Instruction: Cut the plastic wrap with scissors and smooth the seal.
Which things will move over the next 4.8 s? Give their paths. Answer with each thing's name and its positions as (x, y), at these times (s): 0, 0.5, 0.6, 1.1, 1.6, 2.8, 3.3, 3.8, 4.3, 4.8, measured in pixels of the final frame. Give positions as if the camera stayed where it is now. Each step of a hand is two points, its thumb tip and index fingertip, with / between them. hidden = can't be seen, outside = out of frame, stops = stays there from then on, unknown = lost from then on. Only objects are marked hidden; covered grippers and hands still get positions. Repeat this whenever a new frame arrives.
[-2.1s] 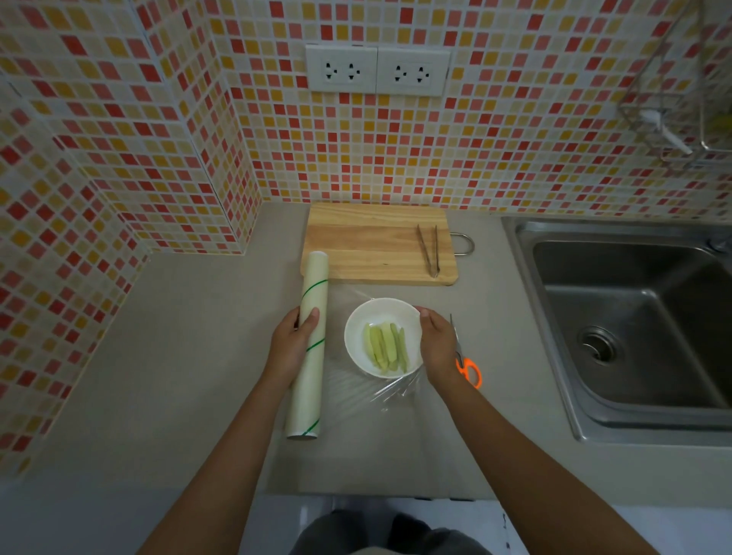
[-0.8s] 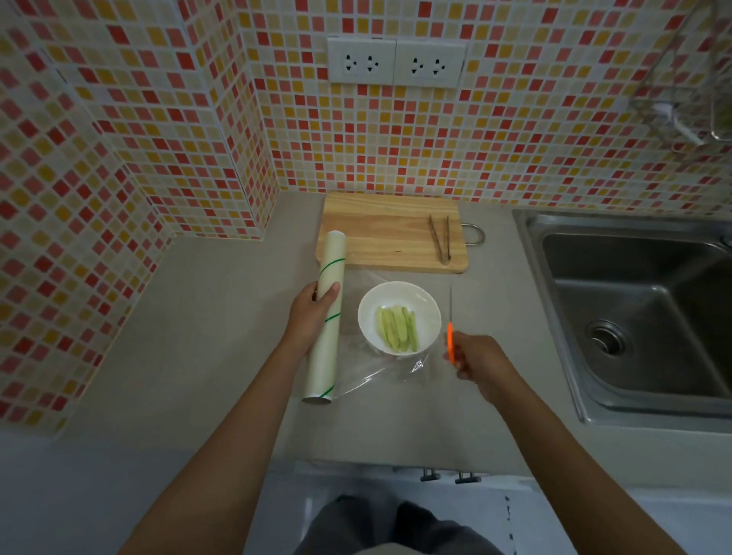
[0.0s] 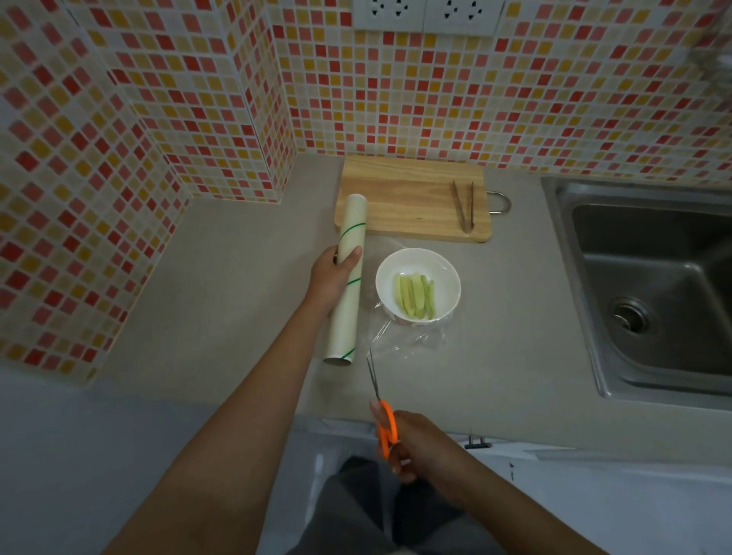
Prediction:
orange-handled scissors: (381, 406) (358, 386) (355, 381) (353, 377) (352, 358) (358, 298) (361, 271) (366, 257) (368, 238) (370, 223)
clear sheet of plastic wrap: (406, 298) (405, 299) (405, 299) (406, 298) (407, 298) (410, 290) (416, 289) (420, 291) (407, 313) (404, 305)
right hand: (369, 398)/(375, 437) (354, 368)/(347, 415) (353, 359)/(349, 410) (355, 360)/(353, 405) (353, 341)/(356, 384) (363, 284)/(361, 324) (366, 260)/(364, 300) (369, 245)/(367, 285) (371, 227)/(370, 263) (371, 214)/(372, 248)

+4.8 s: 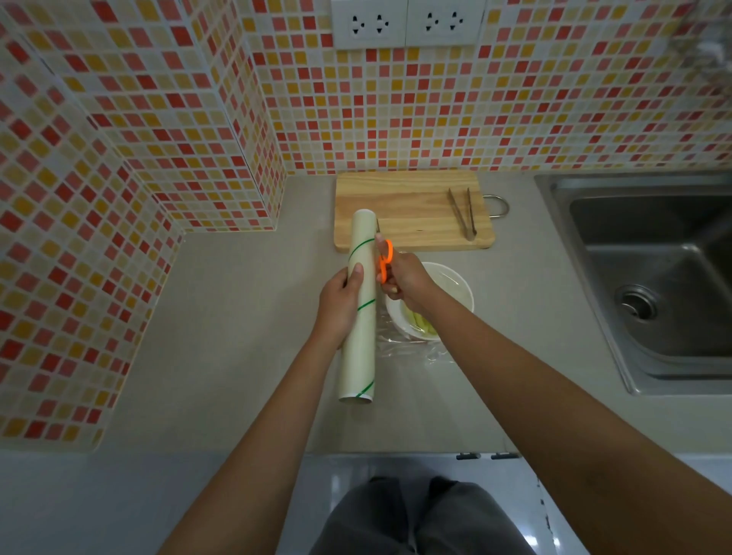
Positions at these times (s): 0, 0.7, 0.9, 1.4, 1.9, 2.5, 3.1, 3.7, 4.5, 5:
roll of plastic wrap with green stripe: (361, 304) (339, 321) (337, 328) (336, 339) stops
orange-handled scissors: (382, 248) (429, 209) (498, 254) (511, 311) (507, 311) (514, 310) stops
white bowl of cucumber sticks: (435, 300) (435, 300) (435, 300) (435, 300) (435, 300) (435, 300) (430, 306) (435, 306) (436, 311) (442, 318)
clear sheet of plastic wrap: (419, 323) (423, 309) (423, 309) (423, 309) (423, 309) (423, 309) (429, 308) (434, 307) (435, 311) (441, 318)
left hand: (359, 265)/(370, 280) (344, 287)/(344, 294) (344, 297)/(339, 306) (342, 312)/(318, 312) (337, 314)/(318, 317) (371, 275)/(360, 271) (388, 276)/(396, 286) (388, 277)/(402, 288) (390, 282)/(402, 296) (403, 289)/(406, 285)
right hand: (376, 235)/(381, 269) (416, 211)/(415, 231) (489, 254)/(492, 289) (510, 315)/(521, 329) (507, 321)/(522, 326) (478, 260)/(466, 266) (460, 278)/(443, 277) (449, 261)/(433, 265) (442, 266)/(427, 269) (454, 274)/(442, 271)

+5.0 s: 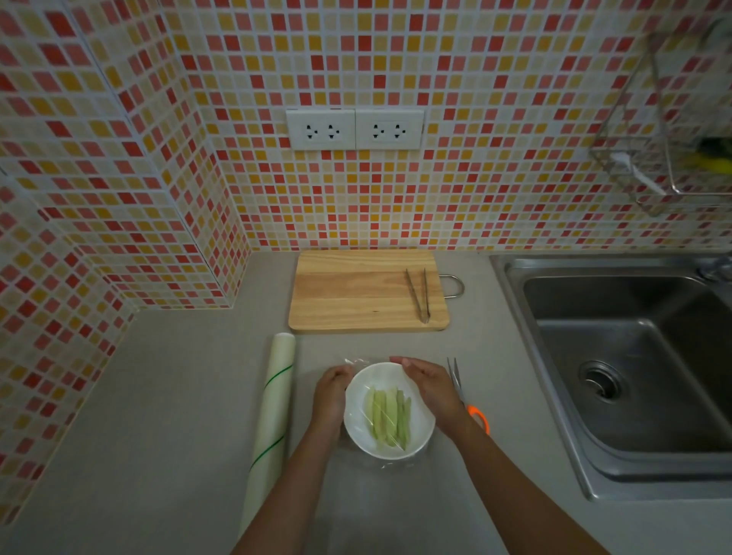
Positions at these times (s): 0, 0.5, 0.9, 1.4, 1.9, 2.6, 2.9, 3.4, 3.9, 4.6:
left hand: (352, 376)/(356, 372) (341, 355)/(352, 341) (349, 355)/(367, 349) (326, 354)/(351, 357) (331, 370)/(361, 376) (353, 358)/(346, 391) (348, 363)/(350, 385) (344, 387)/(341, 387) (341, 376)/(346, 361) (345, 372)/(363, 368)
right hand: (402, 362)/(391, 359) (404, 364)/(391, 361) (406, 364)/(391, 364) (413, 369)/(395, 369) (407, 370)/(394, 362) (412, 366)/(396, 371) (414, 368)/(399, 371) (414, 372)/(398, 372) (413, 361)/(399, 361) (389, 352)/(373, 363)

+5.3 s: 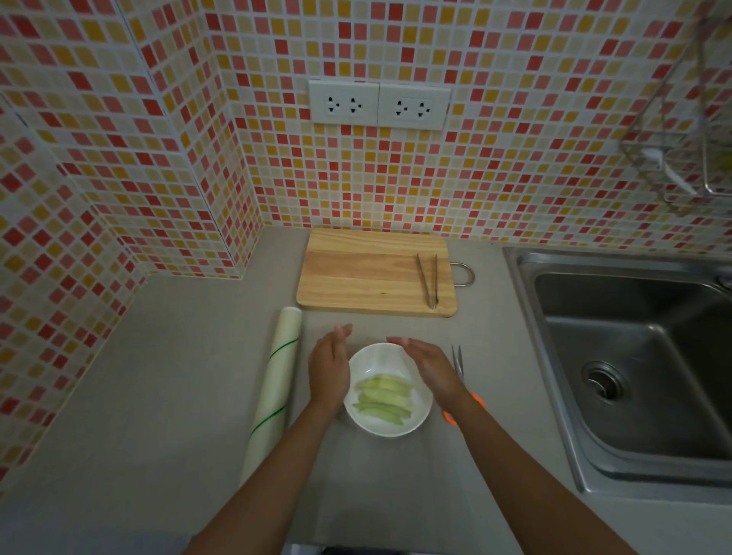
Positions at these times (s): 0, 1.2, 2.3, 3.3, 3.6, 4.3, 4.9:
white bowl of cucumber sticks: (388, 389) (388, 392) (383, 391) (379, 387) (378, 384) (375, 380) (377, 375)
clear sheet of plastic wrap: (388, 389) (388, 392) (383, 391) (379, 387) (378, 384) (375, 380) (377, 375)
left hand: (335, 326)/(353, 329) (346, 358)/(348, 373) (340, 331)/(352, 321) (325, 341)/(335, 335) (339, 343)/(359, 344) (329, 349)/(345, 347) (353, 322)/(371, 328)
right hand: (403, 340)/(387, 340) (415, 352)/(399, 353) (419, 326)/(399, 335) (418, 329)/(393, 339) (400, 331)/(377, 353) (404, 332)/(379, 345) (408, 343)/(395, 345)

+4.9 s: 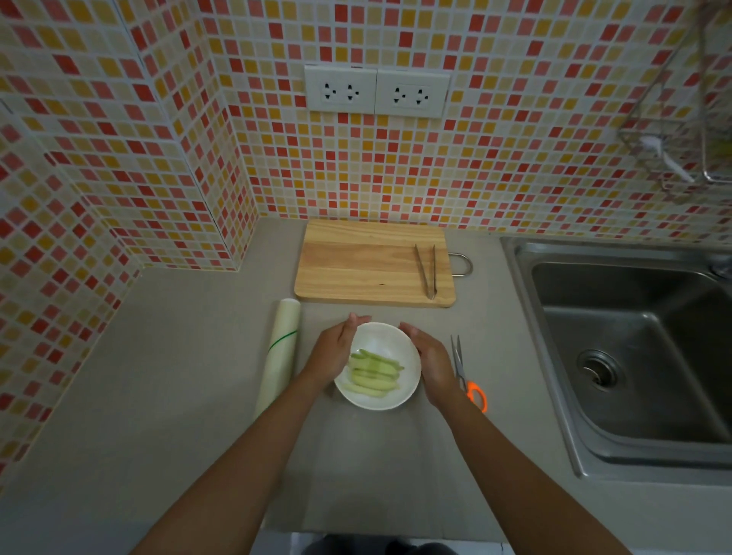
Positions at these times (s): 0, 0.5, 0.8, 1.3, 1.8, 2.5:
left hand: (353, 313)/(371, 319) (320, 349)/(345, 343) (326, 349)/(346, 344) (340, 321)/(357, 317) (339, 316)/(365, 315) (326, 323)/(357, 324)
right hand: (407, 334)/(394, 336) (411, 337)/(391, 341) (411, 337)/(391, 344) (417, 325)/(400, 323) (428, 322)/(394, 326) (439, 327)/(410, 326)

